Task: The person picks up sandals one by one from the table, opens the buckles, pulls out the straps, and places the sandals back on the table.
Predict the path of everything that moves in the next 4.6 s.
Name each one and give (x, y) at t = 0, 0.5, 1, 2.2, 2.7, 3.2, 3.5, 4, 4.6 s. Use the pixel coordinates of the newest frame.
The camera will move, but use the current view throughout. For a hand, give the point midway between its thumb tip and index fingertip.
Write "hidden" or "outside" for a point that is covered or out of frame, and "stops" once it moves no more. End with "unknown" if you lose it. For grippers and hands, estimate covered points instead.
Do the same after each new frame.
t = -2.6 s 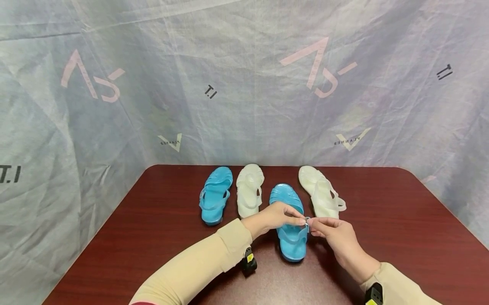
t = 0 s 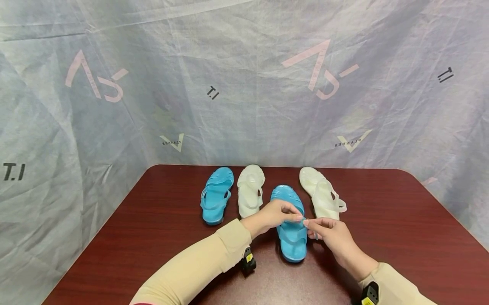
left hand: (303, 218) (303, 218) (302, 222) (302, 226) (293, 222) (287, 222) (282, 220) (273, 211) (272, 226)
right hand: (306, 223) (306, 223) (306, 223) (309, 221) (311, 221) (313, 222) (312, 223) (318, 225) (317, 230)

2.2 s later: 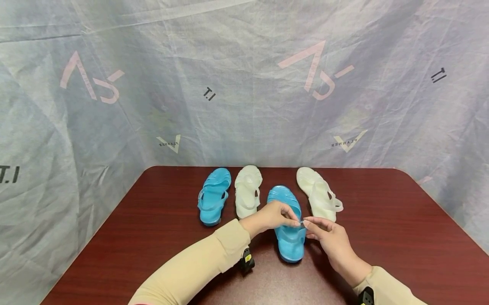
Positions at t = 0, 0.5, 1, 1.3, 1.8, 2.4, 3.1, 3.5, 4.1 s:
left hand: (300, 226) (290, 222) (284, 222) (280, 220) (270, 211) (270, 226) (278, 235) (281, 237) (282, 239)
right hand: (306, 220) (308, 221) (310, 222) (309, 222) (316, 225) (314, 230) (307, 231) (303, 234) (302, 239)

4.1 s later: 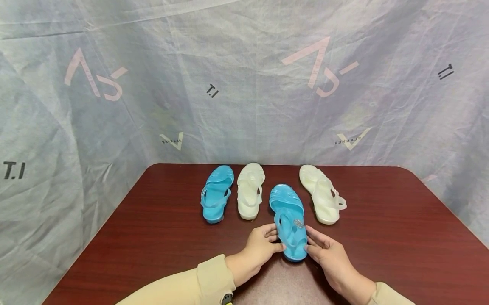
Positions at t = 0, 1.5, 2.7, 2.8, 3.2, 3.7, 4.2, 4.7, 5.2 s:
blue jelly sandal: (290, 222) (289, 220) (288, 217) (288, 217) (288, 217) (287, 213) (287, 211) (287, 209) (287, 206)
left hand: (284, 237) (283, 235) (282, 230) (282, 230) (282, 230) (280, 225) (281, 223) (281, 220) (281, 218)
right hand: (305, 237) (304, 235) (303, 231) (303, 231) (303, 230) (301, 227) (301, 224) (302, 221) (302, 219)

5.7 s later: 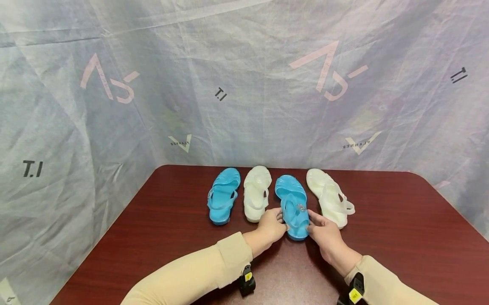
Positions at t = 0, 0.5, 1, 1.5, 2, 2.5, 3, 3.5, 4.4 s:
blue jelly sandal: (293, 208) (293, 204) (292, 201) (292, 200) stops
left hand: (288, 217) (285, 213) (283, 212) (284, 210) (283, 208) (283, 206) (282, 207) (281, 209) (281, 202)
right hand: (308, 219) (307, 216) (307, 214) (307, 212) (307, 210) (306, 209) (305, 210) (305, 208) (307, 200)

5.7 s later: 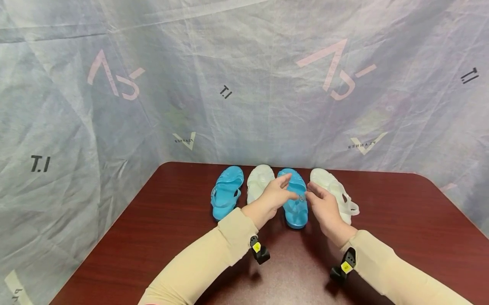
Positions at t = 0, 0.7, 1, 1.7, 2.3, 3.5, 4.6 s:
right hand: (310, 186) (323, 183) (330, 181) (343, 182) (361, 185) (351, 202) (352, 211)

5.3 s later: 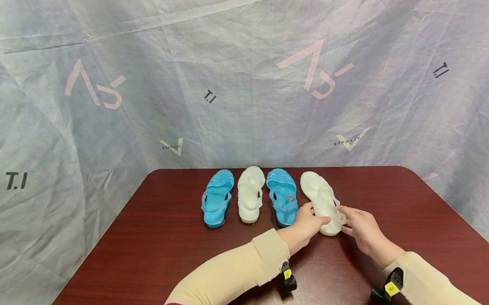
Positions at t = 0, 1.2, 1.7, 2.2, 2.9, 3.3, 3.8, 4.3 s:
white jelly sandal: (323, 203) (324, 205) (323, 207) (324, 208) (325, 211) stops
left hand: (327, 211) (328, 214) (328, 216) (328, 218) (328, 220) (329, 221) stops
right hand: (340, 208) (340, 210) (340, 212) (341, 214) (343, 216) stops

